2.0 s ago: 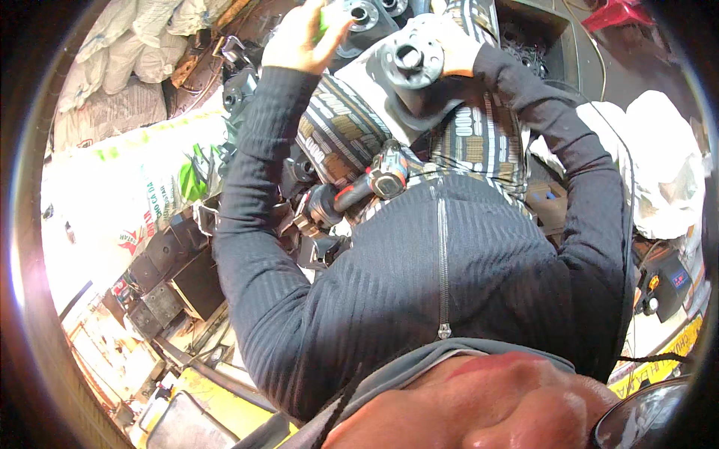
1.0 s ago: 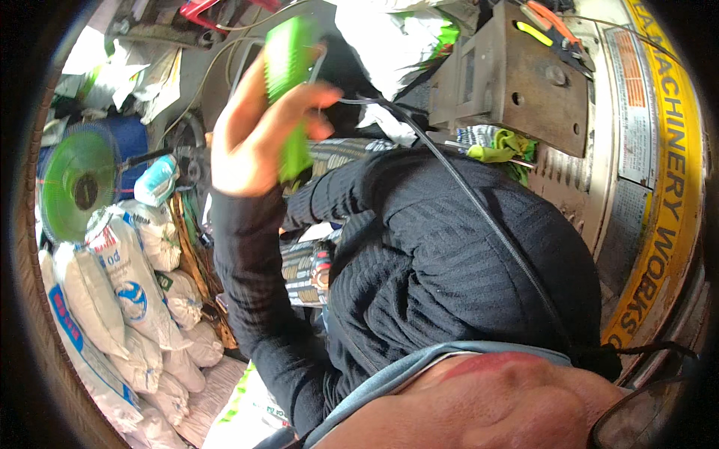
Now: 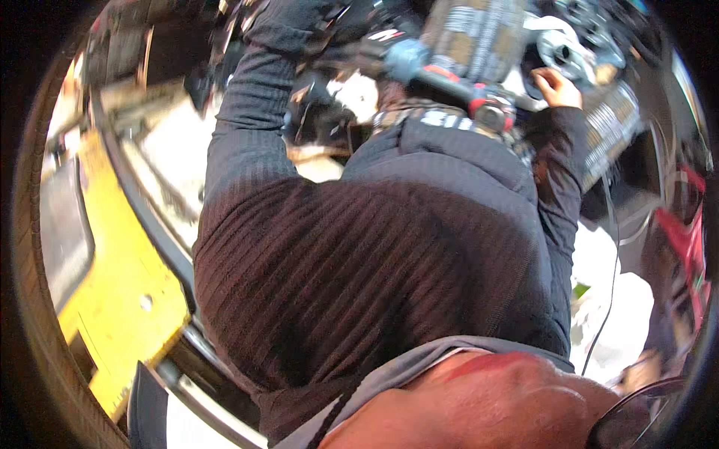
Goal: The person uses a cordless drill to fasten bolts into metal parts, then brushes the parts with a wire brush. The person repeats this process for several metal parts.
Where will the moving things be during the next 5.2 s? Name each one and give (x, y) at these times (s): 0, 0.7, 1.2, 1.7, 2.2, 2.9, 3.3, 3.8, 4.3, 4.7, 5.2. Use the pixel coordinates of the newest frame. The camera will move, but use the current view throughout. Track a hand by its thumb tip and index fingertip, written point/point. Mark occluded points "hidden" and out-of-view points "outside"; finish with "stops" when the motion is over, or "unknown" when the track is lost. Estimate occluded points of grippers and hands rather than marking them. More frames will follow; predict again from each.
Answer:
handful of small silver bolts: hidden hidden hidden hidden hidden (546, 88) (535, 87) (530, 91) hidden hidden hidden
left hand: outside (389, 148)/(374, 138) (390, 143)/(378, 137) (383, 144)/(377, 140) (352, 124)/(354, 123) (545, 81)/(557, 75) (531, 78)/(541, 72) (538, 84)/(542, 78) (534, 44)/(533, 38) (531, 34)/(529, 29) (508, 51)/(520, 37)
right hand: (535, 73)/(536, 71) (537, 94)/(544, 95) (544, 95)/(549, 95) (569, 77)/(563, 74) (543, 23)/(514, 15) (562, 67)/(550, 53) (546, 67)/(533, 51) (534, 66)/(526, 59) (538, 74)/(527, 67) (545, 83)/(544, 73) (564, 78)/(558, 68)

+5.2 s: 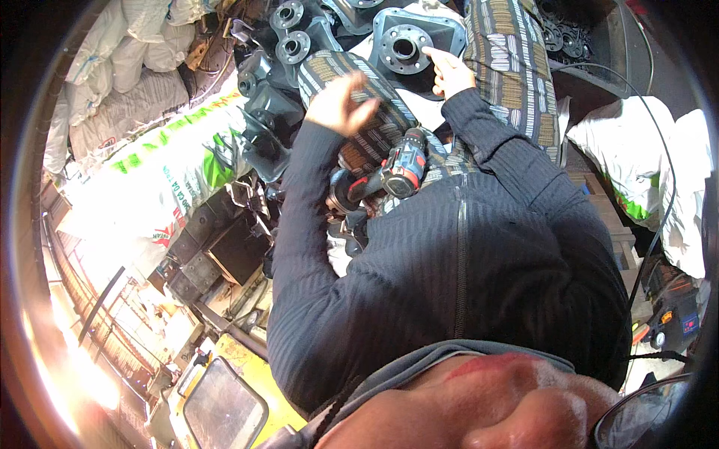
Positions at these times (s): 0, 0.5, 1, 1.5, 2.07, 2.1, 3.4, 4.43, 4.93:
blue and red cordless drill: (401, 166) (402, 161) (329, 99) (327, 93) (324, 74) (325, 75) (385, 182) stops
dark square metal part with flange: (410, 49) (409, 48) (407, 48) (405, 50) (406, 57) (406, 58) (414, 49) outside outside
left hand: (377, 112)/(371, 87) (388, 175)/(386, 133) (346, 120)/(335, 91) (349, 113)/(344, 85) (343, 97)/(335, 75) (343, 99)/(335, 77) (383, 102)/(372, 67) (245, 193)/(237, 207) (245, 157)/(241, 165)
right hand: (434, 53)/(423, 50) (423, 38)/(420, 30) (412, 51)/(414, 39) (410, 54)/(411, 41) (410, 59)/(412, 46) (411, 59)/(412, 46) (461, 22)/(446, 20) (467, 58)/(472, 49) (457, 47)/(460, 52)

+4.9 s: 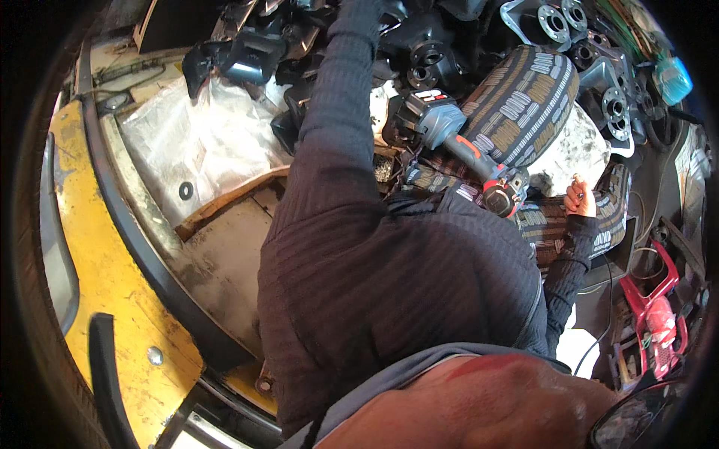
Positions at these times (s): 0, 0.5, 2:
left hand: outside (310, 35)/(307, 17) (537, 181)/(559, 169)
right hand: (583, 181)/(578, 181) (600, 189)/(598, 178) (576, 213)/(581, 224)

